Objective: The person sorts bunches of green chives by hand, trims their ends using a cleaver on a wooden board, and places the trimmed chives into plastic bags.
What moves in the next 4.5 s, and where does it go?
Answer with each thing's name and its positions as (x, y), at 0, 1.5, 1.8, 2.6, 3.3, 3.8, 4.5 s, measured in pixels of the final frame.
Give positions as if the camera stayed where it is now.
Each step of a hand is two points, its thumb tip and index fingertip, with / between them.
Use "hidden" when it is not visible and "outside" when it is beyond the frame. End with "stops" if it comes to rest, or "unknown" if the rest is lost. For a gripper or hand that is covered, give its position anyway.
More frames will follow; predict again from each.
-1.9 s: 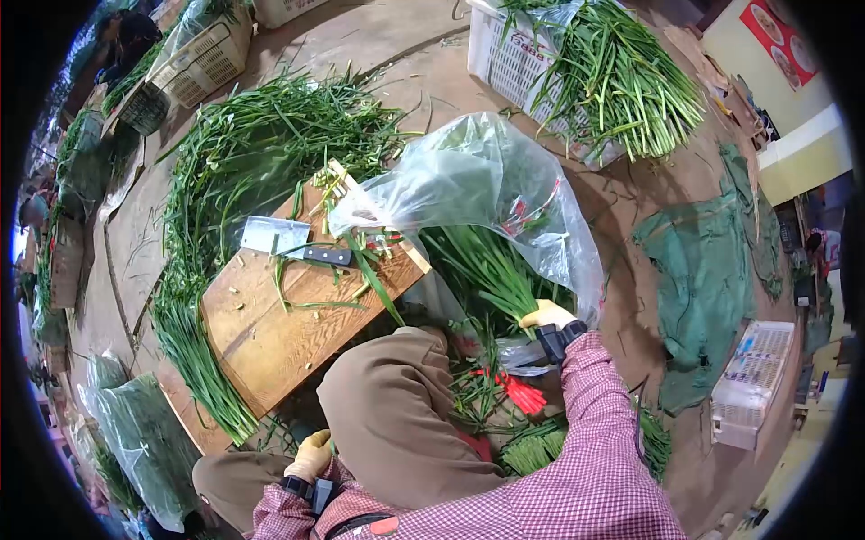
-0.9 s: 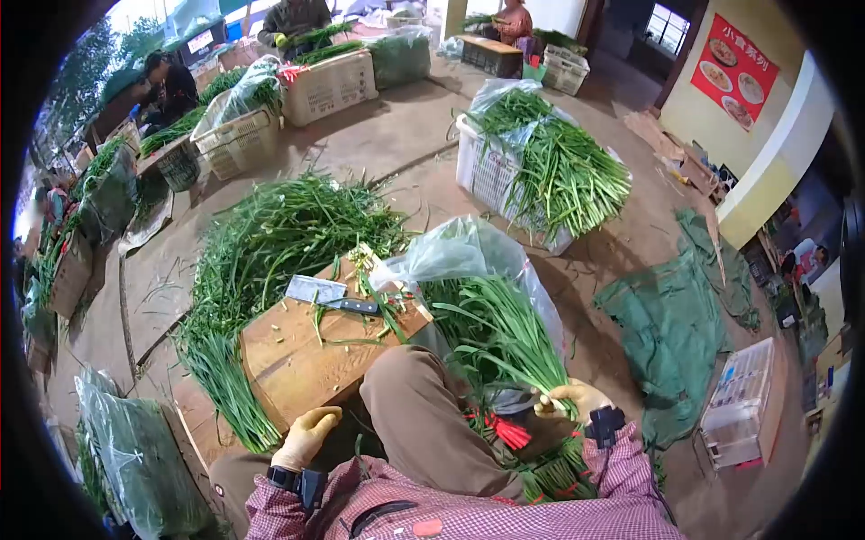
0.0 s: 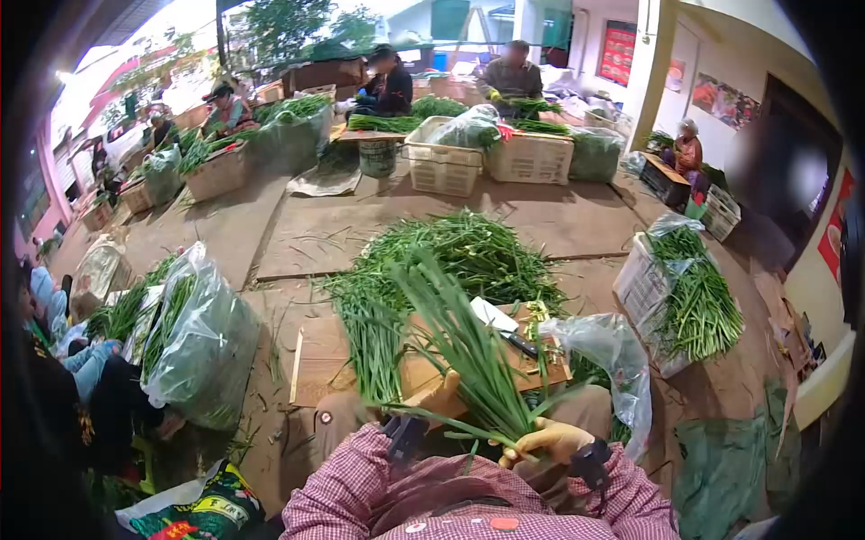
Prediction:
thick bunch of green chives: (470, 358) (475, 339) (489, 312) (451, 301) (440, 310) (393, 323) (502, 276)
left hand: (451, 370)/(487, 366) (492, 395)/(498, 384) (503, 363)/(499, 354) (471, 358)/(458, 333) (666, 450)/(687, 440) (704, 496)/(708, 485) (451, 373)/(449, 369)
right hand: (520, 449)/(505, 449) (503, 385)/(501, 360) (494, 394)/(483, 379) (444, 333)/(442, 324) (444, 338)/(445, 332) (420, 363)/(419, 352) (483, 311)/(484, 305)

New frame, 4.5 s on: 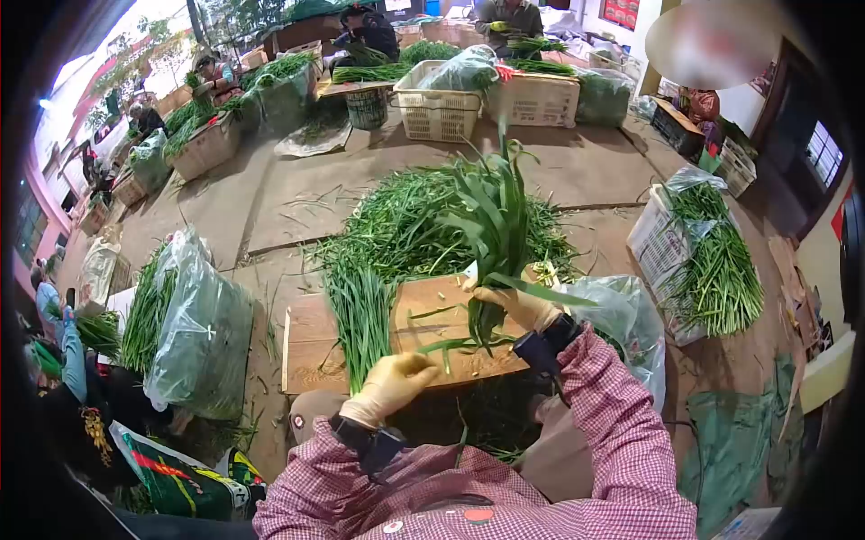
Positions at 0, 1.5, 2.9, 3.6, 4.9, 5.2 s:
thick bunch of green chives: (497, 250) (383, 359) (300, 366) (297, 352) (301, 365) (308, 361)
left hand: (438, 372)/(436, 365) (350, 308)/(364, 304) (257, 313)/(270, 302) (235, 332)/(238, 320) (237, 343)/(240, 329) (245, 342)/(248, 329)
right hand: (475, 295)/(476, 286) (447, 406)/(427, 393) (413, 459)/(394, 429) (435, 402)/(433, 375) (461, 407)/(467, 401) (450, 416)/(448, 391)

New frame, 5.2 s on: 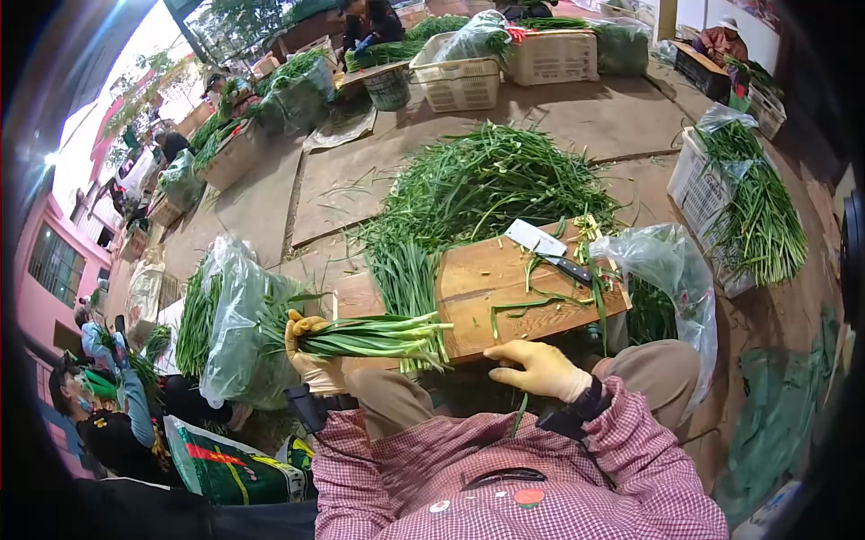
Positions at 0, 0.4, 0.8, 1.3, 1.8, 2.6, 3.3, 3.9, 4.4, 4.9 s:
thick bunch of green chives: (351, 336) (359, 355) (357, 349) (348, 348) (357, 324) (380, 269) (403, 294) stops
left hand: (288, 324)/(289, 312) (294, 326)/(297, 307) (296, 323)/(300, 307) (290, 326)/(294, 318) (322, 294)/(328, 283) (361, 251)/(358, 253) (416, 327)/(384, 311) (414, 328)/(388, 311) stops
right hand: (494, 379)/(492, 352) (493, 381)/(494, 379) (488, 358)/(482, 354) (466, 424)/(469, 438) (487, 361)/(483, 326) (398, 338)/(393, 342) (413, 374)/(410, 383) (413, 372)/(411, 378) (409, 375)/(408, 382) (429, 398)/(429, 402)

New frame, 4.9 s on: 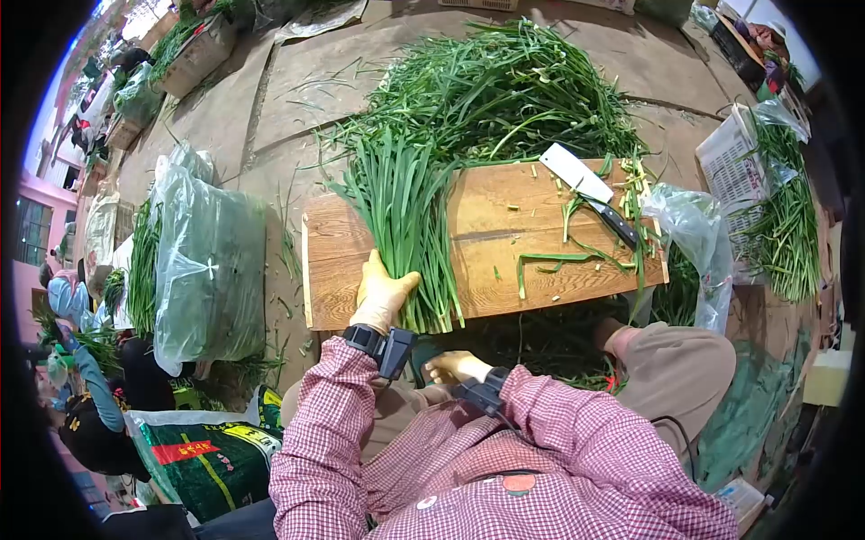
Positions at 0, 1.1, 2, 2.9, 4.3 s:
clear plastic bag of chives: (689, 251) (689, 251) (689, 251) (679, 277) (686, 276)
neat stack of aligned chives: (415, 243) (398, 233) (399, 226) stops
left hand: (414, 276)/(383, 252) (387, 266)/(367, 255) (416, 274)/(353, 253) (523, 338)/(541, 291) (528, 364)/(543, 340)
right hand: (428, 363)/(427, 367) (422, 314)/(444, 283) (565, 300)/(558, 279) (740, 315)/(739, 316) (687, 339)/(688, 334)

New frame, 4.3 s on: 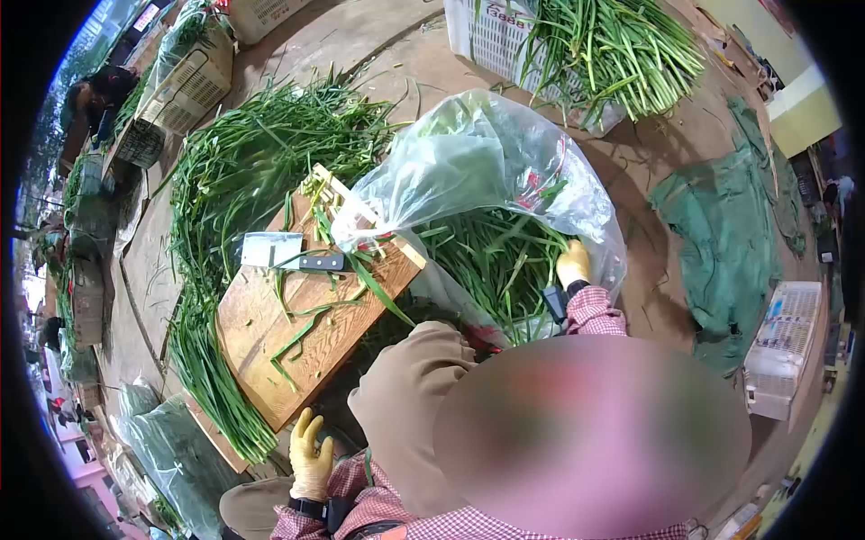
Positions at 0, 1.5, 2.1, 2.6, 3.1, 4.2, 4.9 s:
thin bunch of green chives: hidden (528, 242) (519, 233) (527, 291) (708, 254) (522, 394) (488, 352)
left hand: (329, 443)/(320, 420) (335, 444)/(328, 427) (334, 443)/(326, 426) (308, 452)/(293, 433) outside (179, 442)/(199, 417) (233, 439)/(241, 376)
right hand: (566, 255)/(567, 246) (533, 277)/(532, 272) (532, 268)/(536, 271) (585, 364)/(582, 368) (634, 360)/(601, 361) (537, 455)/(527, 443) (515, 450)/(506, 433)

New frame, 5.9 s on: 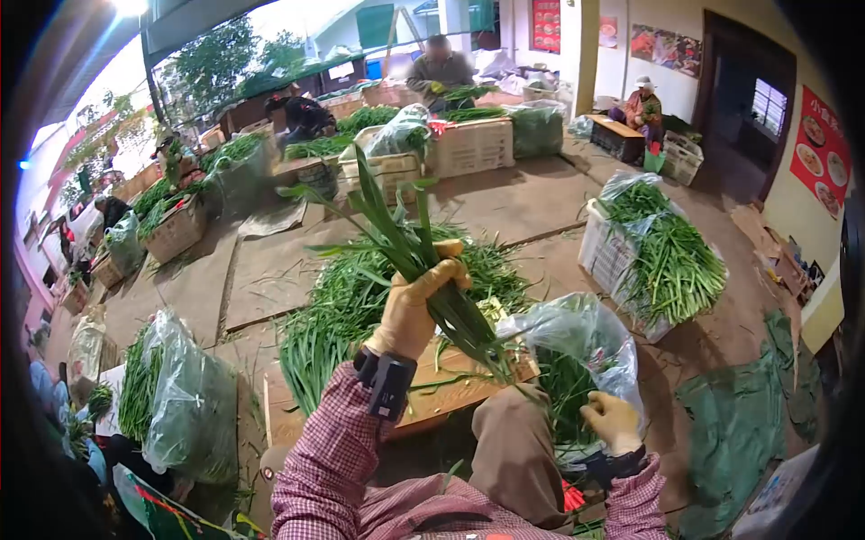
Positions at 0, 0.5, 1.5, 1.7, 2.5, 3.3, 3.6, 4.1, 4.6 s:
thin bunch of green chives: (430, 281) (335, 338) (274, 380) (288, 376) (290, 377) (321, 382) (291, 390) (333, 388) (400, 379)
left hand: (450, 268)/(457, 250) (318, 306)/(345, 300) (246, 364)/(270, 380) (252, 347)/(271, 357) (262, 346)/(271, 347) (281, 361)/(291, 356) (250, 362)/(260, 357) (305, 350)/(318, 343) (374, 319)/(368, 326)
right hand: (581, 412)/(589, 395) (425, 412)/(422, 396) (435, 451)/(440, 439) (402, 447)/(385, 412) (381, 408)/(377, 381) (386, 401)/(381, 408) (424, 431)/(413, 438) (409, 422)/(386, 423) (413, 440)/(410, 447)

